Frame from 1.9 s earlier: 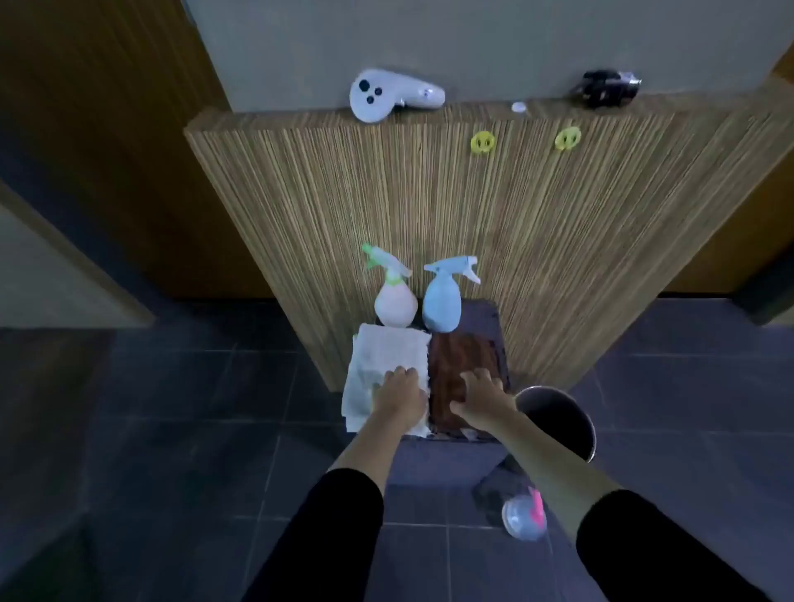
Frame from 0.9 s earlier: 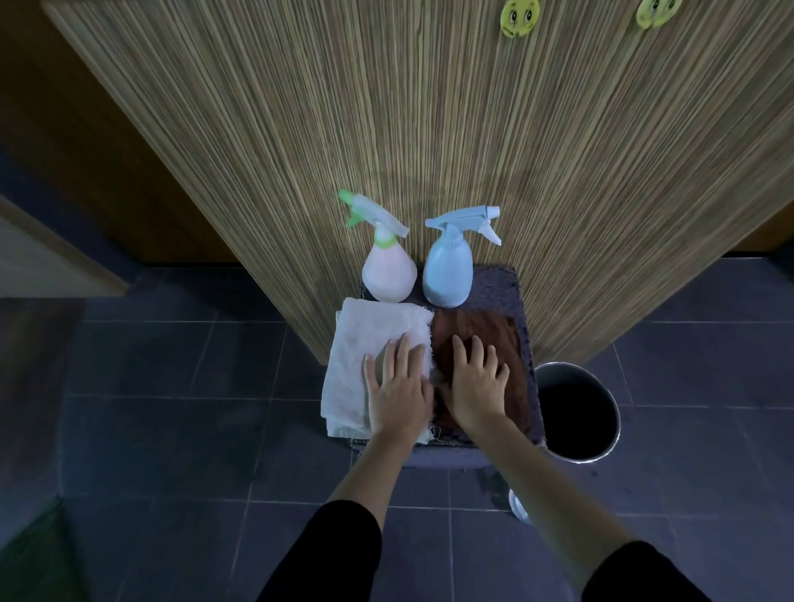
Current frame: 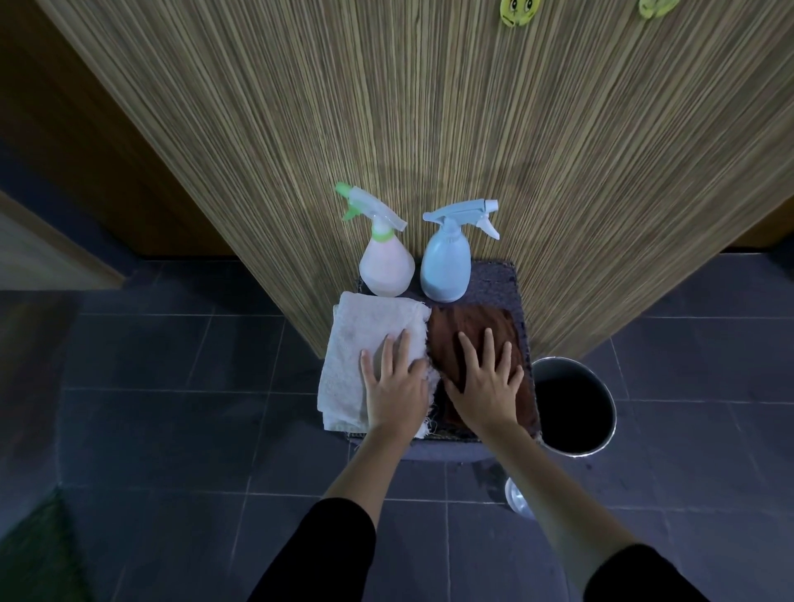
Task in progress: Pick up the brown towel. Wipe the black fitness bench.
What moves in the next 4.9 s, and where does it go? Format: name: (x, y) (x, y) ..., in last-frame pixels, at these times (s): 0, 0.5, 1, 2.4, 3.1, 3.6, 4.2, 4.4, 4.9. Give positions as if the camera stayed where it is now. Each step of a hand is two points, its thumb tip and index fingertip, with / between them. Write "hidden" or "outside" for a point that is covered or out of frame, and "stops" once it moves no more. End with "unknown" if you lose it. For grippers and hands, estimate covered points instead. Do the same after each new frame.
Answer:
brown towel: (480, 348) (481, 345) (489, 342) outside hidden hidden hidden hidden hidden
left hand: (420, 381)/(418, 371) (421, 383)/(416, 372) (423, 376)/(424, 364) outside unknown
right hand: (442, 377)/(464, 332) (472, 370)/(473, 326) (493, 361)/(486, 317) outside unknown

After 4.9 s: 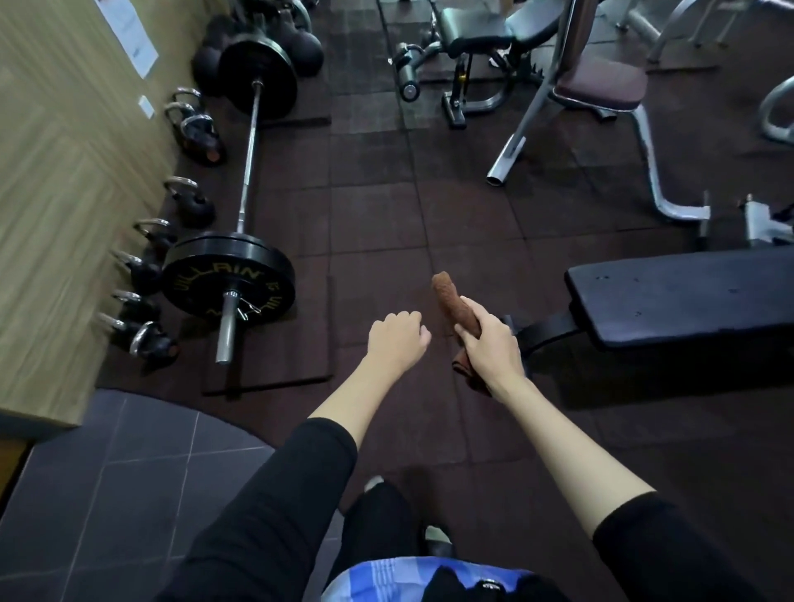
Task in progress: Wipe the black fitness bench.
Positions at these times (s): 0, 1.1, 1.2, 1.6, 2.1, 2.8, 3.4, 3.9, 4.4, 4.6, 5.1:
brown towel: (463, 319) (515, 127) (528, 117) (571, 100) (628, 88) (699, 125) (683, 155) (644, 222) (618, 275) (614, 276) (610, 309)
left hand: (421, 324)/(411, 324) (488, 121)/(481, 130) (501, 111)/(493, 119) (551, 88)/(544, 96) (622, 82)/(616, 89) (711, 117)/(706, 123) (704, 154)/(702, 162) (668, 213)/(662, 215) (640, 265)/(637, 278) (635, 273)/(636, 288) (628, 285)/(632, 300)
right hand: (458, 326)/(461, 297) (513, 130)/(523, 116) (525, 119)/(535, 107) (567, 101)/(582, 92) (625, 86)/(644, 84) (693, 123)/(716, 126) (679, 151)/(693, 162) (638, 219)/(652, 230) (614, 270)/(627, 283) (617, 267)/(626, 283) (612, 300)/(619, 317)

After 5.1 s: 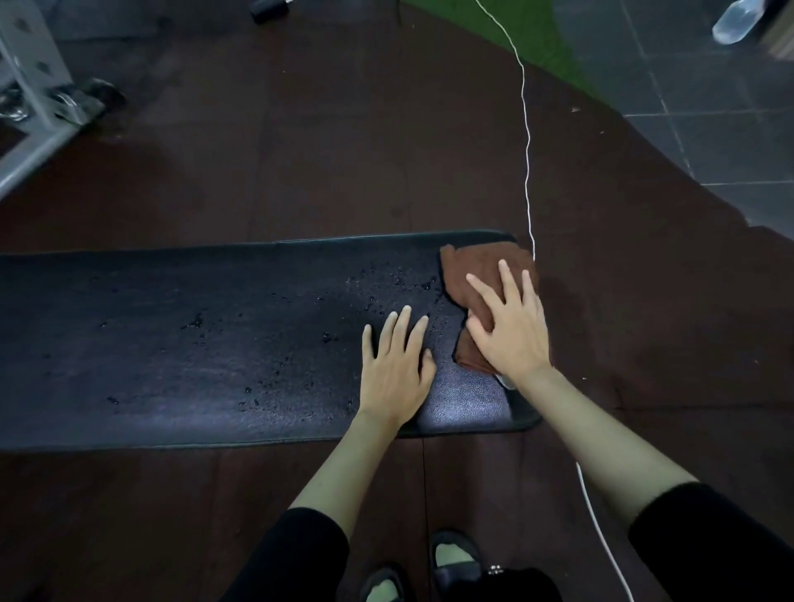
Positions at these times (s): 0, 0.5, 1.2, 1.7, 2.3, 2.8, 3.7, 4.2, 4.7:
brown towel: (488, 294) (485, 350) (480, 254) (464, 373) (434, 263) (410, 377) (373, 354) (348, 382) (327, 261)
left hand: (424, 353)/(419, 323) (424, 353)/(418, 322) (417, 337)/(415, 310) (397, 365)/(392, 336) (389, 377)/(384, 346) (349, 385)/(335, 352) (332, 394)/(312, 358) (290, 401)/(279, 368) (273, 393)/(261, 362)
right hand: (471, 318)/(472, 278) (456, 383)/(464, 333) (459, 279)/(462, 251) (449, 416)/(447, 384) (416, 280)/(412, 244) (400, 414)/(386, 371) (360, 384)/(349, 344) (339, 416)/(322, 378) (326, 282)/(313, 256)

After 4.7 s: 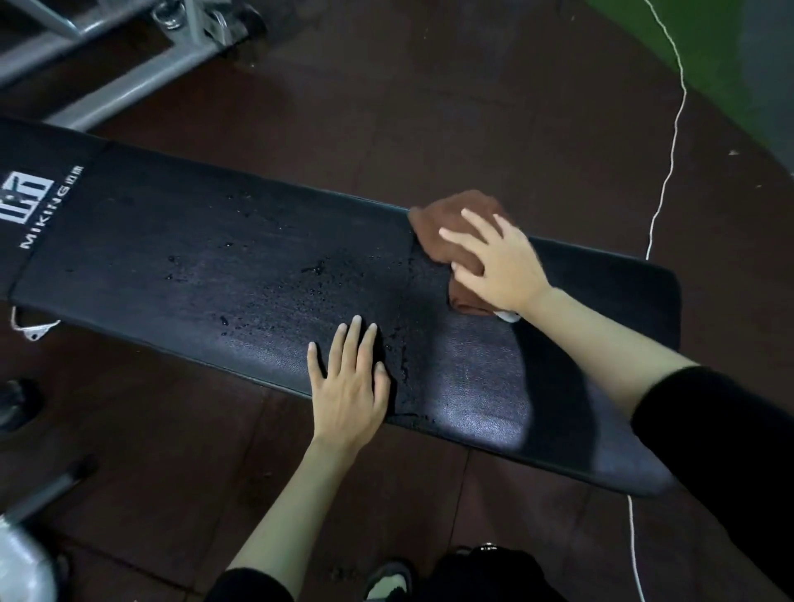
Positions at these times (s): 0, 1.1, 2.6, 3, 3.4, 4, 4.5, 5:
brown towel: (463, 245) (450, 338) (410, 352) (411, 357) (384, 342) (355, 333) (272, 306) (281, 321)
left hand: (376, 364)/(368, 329) (348, 368)/(342, 334) (293, 338)/(297, 305) (283, 333)/(291, 302) (279, 331)/(288, 301) (250, 325)/(255, 294) (177, 292)/(189, 263) (160, 297)/(175, 269)
right hand: (456, 267)/(448, 236) (427, 362)/(425, 319) (360, 357)/(399, 328) (371, 368)/(404, 334) (340, 345)/(381, 318) (304, 346)/(346, 306) (225, 315)/(265, 281) (249, 336)/(275, 296)

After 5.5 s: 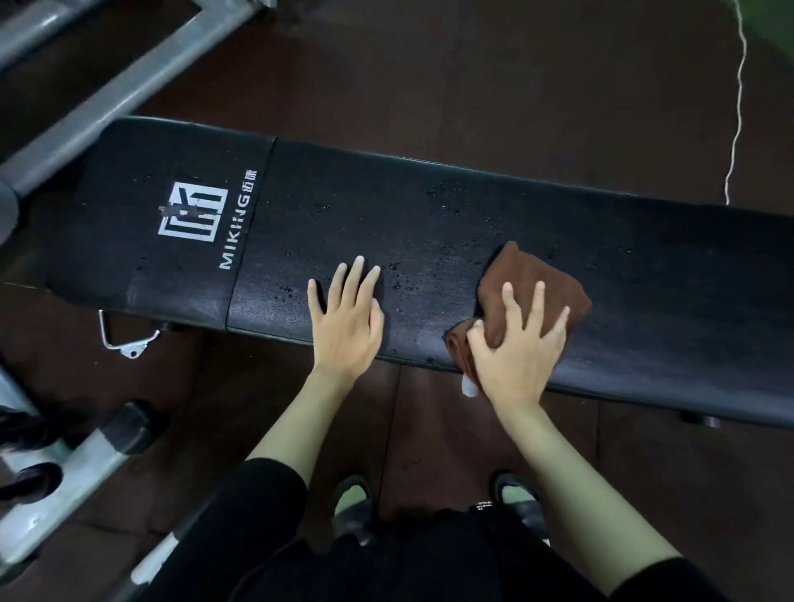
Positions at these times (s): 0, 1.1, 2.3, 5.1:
brown towel: (522, 310) (431, 290) (287, 263) (99, 274)
left hand: (370, 303)/(371, 271) (310, 295)/(307, 263) (227, 287)/(216, 259) unknown
right hand: (478, 322)/(506, 289) (390, 305)/(416, 273) (266, 287)/(267, 248) (100, 306)/(78, 279)

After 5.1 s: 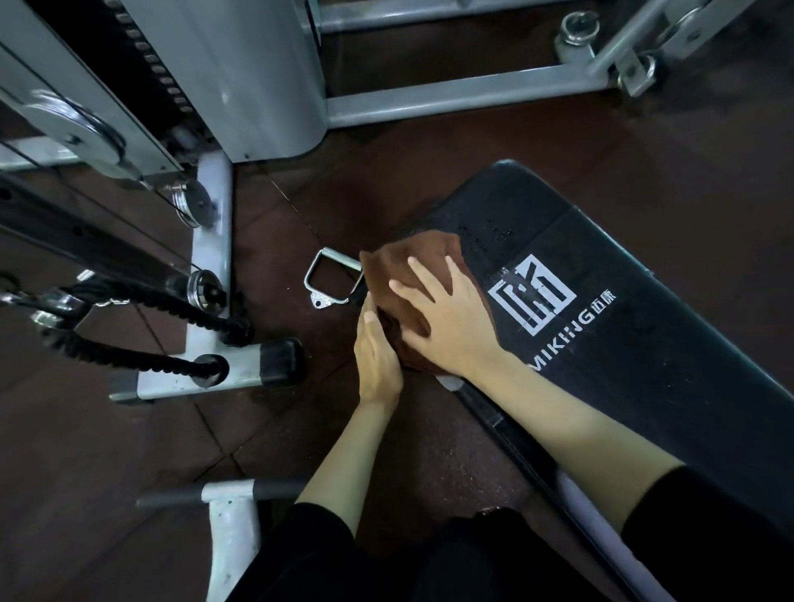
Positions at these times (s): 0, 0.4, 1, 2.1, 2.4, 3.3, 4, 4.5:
brown towel: (419, 292) (399, 256) (503, 321) (495, 211) (463, 225) (534, 256) (699, 374) (731, 413)
right hand: (403, 322)/(397, 281) (387, 291)/(378, 259) (485, 344)/(484, 300) (466, 228)/(470, 196) (461, 259)/(442, 229) (507, 273)/(514, 241) (648, 356)/(688, 344) (692, 411)/(720, 379)

